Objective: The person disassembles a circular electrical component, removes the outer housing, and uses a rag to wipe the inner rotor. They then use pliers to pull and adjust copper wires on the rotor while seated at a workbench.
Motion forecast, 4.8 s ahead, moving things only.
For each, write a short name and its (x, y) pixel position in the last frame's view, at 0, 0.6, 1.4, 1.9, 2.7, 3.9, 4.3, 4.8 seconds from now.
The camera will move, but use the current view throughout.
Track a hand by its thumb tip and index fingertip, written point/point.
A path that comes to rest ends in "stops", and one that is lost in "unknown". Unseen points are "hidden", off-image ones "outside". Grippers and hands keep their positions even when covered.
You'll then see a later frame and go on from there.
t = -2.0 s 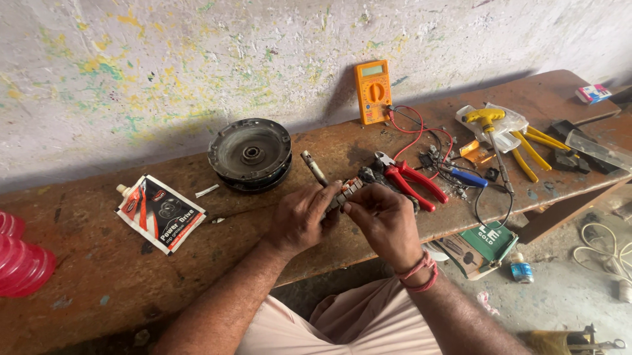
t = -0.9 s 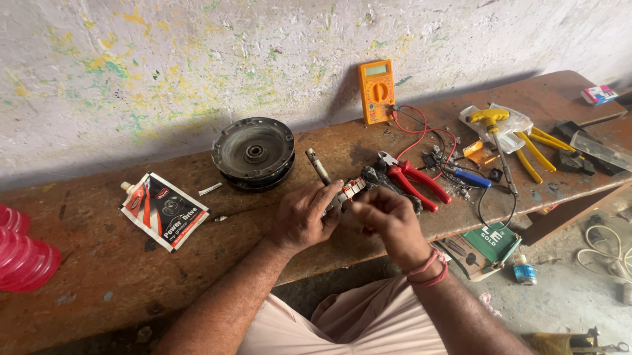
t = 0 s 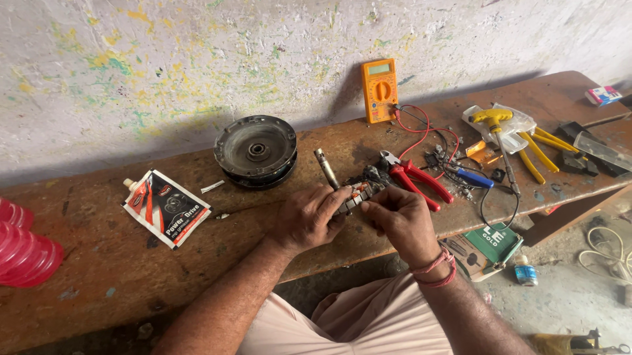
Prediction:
copper-wound motor stator with shaft: (346, 196) (341, 196) (341, 188) (336, 189) stops
left hand: (338, 211)/(348, 185) (343, 210)/(346, 198) (348, 173)/(345, 162) (336, 177)/(340, 159) (338, 178)/(342, 159) (336, 172)/(335, 159) stops
right hand: (364, 204)/(367, 210) (367, 217)/(369, 211) (357, 214)/(363, 203) (363, 215)/(365, 209) (369, 192)/(369, 193) (382, 189)/(390, 178) (373, 203)/(372, 193) (365, 206)/(367, 199)

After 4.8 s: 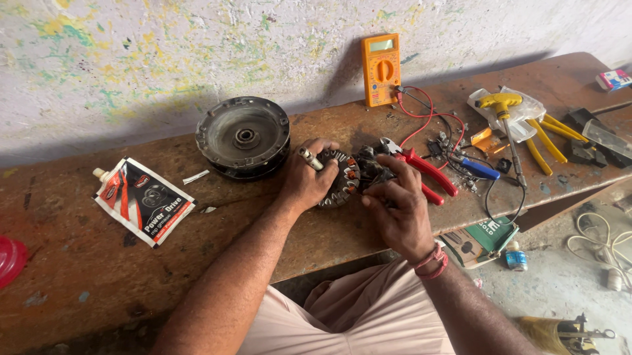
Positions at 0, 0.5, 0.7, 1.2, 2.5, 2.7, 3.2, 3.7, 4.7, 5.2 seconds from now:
right hand: (367, 202)/(370, 195) (376, 197)/(379, 191) (374, 191)/(379, 185) (373, 196)/(374, 188) (360, 197)/(360, 188) (364, 201)/(360, 193) (381, 194)/(374, 190) (359, 193)/(360, 184) (364, 207)/(375, 181) (379, 202)/(387, 201)

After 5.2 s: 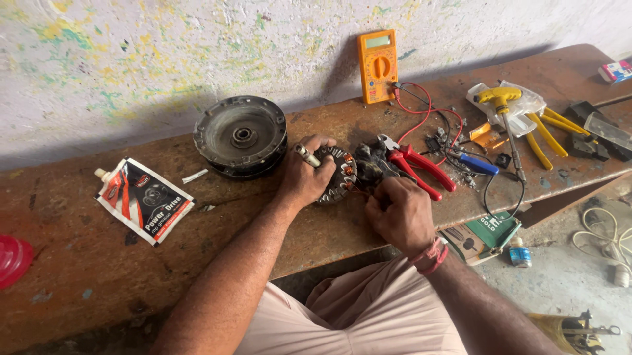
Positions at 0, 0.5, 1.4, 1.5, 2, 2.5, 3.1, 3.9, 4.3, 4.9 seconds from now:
thin copper wire strand: (363, 193) (367, 198) (396, 184) hidden hidden hidden hidden hidden hidden hidden
right hand: (375, 199)/(383, 198) (357, 205)/(367, 186) (399, 189)/(405, 177) (391, 199)/(397, 184) (355, 203)/(355, 197) (387, 200)/(390, 202) (351, 202)/(359, 194) (372, 206)/(376, 189) (352, 204)/(354, 195) (388, 189)/(395, 193)

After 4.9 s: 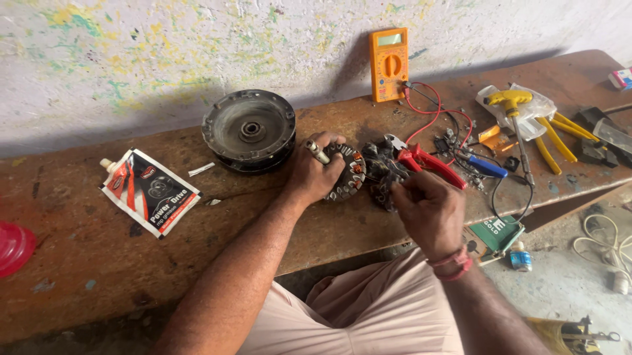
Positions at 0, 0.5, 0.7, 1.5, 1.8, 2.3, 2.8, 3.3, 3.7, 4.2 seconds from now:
right hand: (397, 187)/(404, 191) (366, 207)/(368, 190) (364, 199)/(365, 188) (439, 196)/(454, 173) (363, 199)/(367, 183) (384, 183)/(393, 184) (413, 208)/(424, 193) (369, 191)/(369, 194) (410, 190)/(418, 194) (484, 185)/(500, 173)

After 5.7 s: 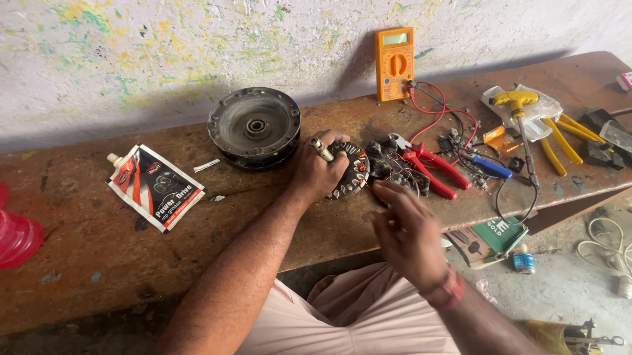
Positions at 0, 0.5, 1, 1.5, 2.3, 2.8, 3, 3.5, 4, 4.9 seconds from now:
right hand: (377, 215)/(378, 191) (365, 198)/(369, 196) (373, 200)/(376, 200) (467, 160)/(474, 163) (545, 155)/(559, 141) (367, 199)/(367, 186) (367, 197)/(368, 191) (377, 183)/(381, 181) (422, 210)/(427, 213) (385, 211)/(387, 210)

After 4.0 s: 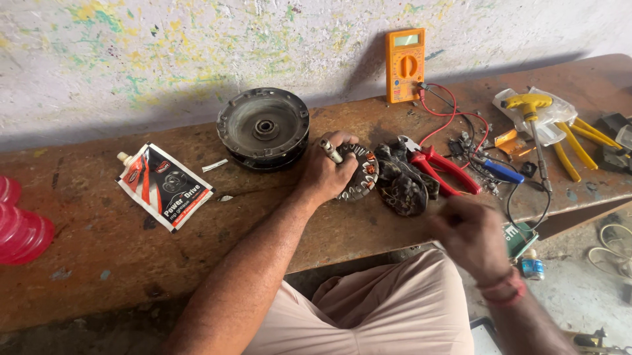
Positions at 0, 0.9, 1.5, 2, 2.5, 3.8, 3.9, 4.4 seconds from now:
dark patterned rag: (403, 181) (403, 181) (403, 181) (403, 181) (403, 181) (390, 169) (396, 184) (455, 120)
left hand: (350, 157)/(352, 143) (352, 158)/(352, 144) (350, 155)/(350, 142) (361, 152)/(350, 142) (357, 150)/(347, 141) (351, 148)/(348, 142) stops
right hand: (431, 215)/(436, 217) (394, 215)/(396, 214) (474, 163)/(498, 145) (377, 189)/(382, 178) (386, 204)/(387, 207) (382, 184)/(390, 159) (407, 165)/(404, 153) (448, 134)/(475, 108)

